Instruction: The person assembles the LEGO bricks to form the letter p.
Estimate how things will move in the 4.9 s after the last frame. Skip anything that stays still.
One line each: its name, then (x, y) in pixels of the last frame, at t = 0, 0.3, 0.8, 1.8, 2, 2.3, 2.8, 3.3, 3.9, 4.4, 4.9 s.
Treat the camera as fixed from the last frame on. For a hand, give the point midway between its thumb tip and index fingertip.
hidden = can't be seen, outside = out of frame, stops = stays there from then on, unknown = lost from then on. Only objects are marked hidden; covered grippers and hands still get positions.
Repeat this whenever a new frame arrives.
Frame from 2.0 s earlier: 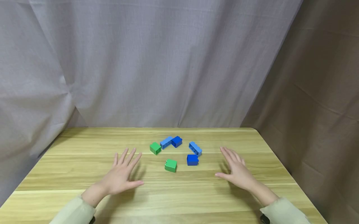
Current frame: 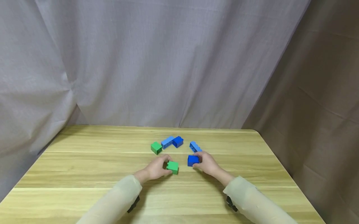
green square brick: (173, 167) (173, 167) (171, 165) (173, 179) (173, 179) (173, 179) (173, 179) (172, 179) (172, 180) (173, 182) (173, 183)
dark blue square brick: (193, 161) (194, 161) (197, 160) (199, 160) (199, 160) (197, 157) (187, 160) (178, 164) (175, 169) (173, 171) (173, 172)
left hand: (178, 167) (179, 166) (180, 165) (182, 180) (182, 179) (179, 177) stops
right hand: (199, 159) (200, 160) (202, 160) (202, 160) (202, 158) (200, 156) (190, 160) (181, 164) (178, 169) (177, 172) (177, 173)

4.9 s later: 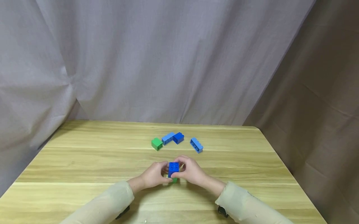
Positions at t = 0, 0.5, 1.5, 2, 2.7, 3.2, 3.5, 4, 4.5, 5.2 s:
right hand: (177, 170) (177, 171) (175, 168) (179, 169) (180, 170) (179, 170) (181, 166) (202, 139) (207, 138) (204, 144)

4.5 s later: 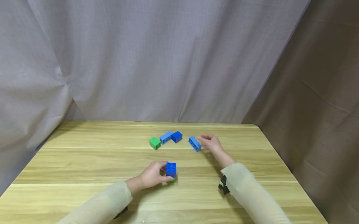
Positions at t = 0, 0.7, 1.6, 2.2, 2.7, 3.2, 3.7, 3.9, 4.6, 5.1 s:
light blue long brick: (195, 144) (194, 143) (201, 141) (195, 145) (187, 151) (180, 159) (178, 163) stops
right hand: (206, 136) (202, 143) (207, 142) (199, 145) (190, 151) (182, 159) (180, 164) stops

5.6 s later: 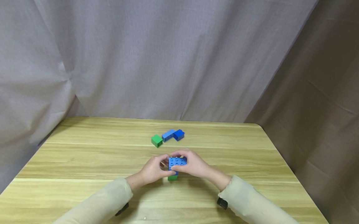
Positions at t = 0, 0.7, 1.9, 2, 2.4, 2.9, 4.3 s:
right hand: (176, 160) (174, 162) (185, 164) (185, 164) (185, 164) (187, 161) (184, 134)

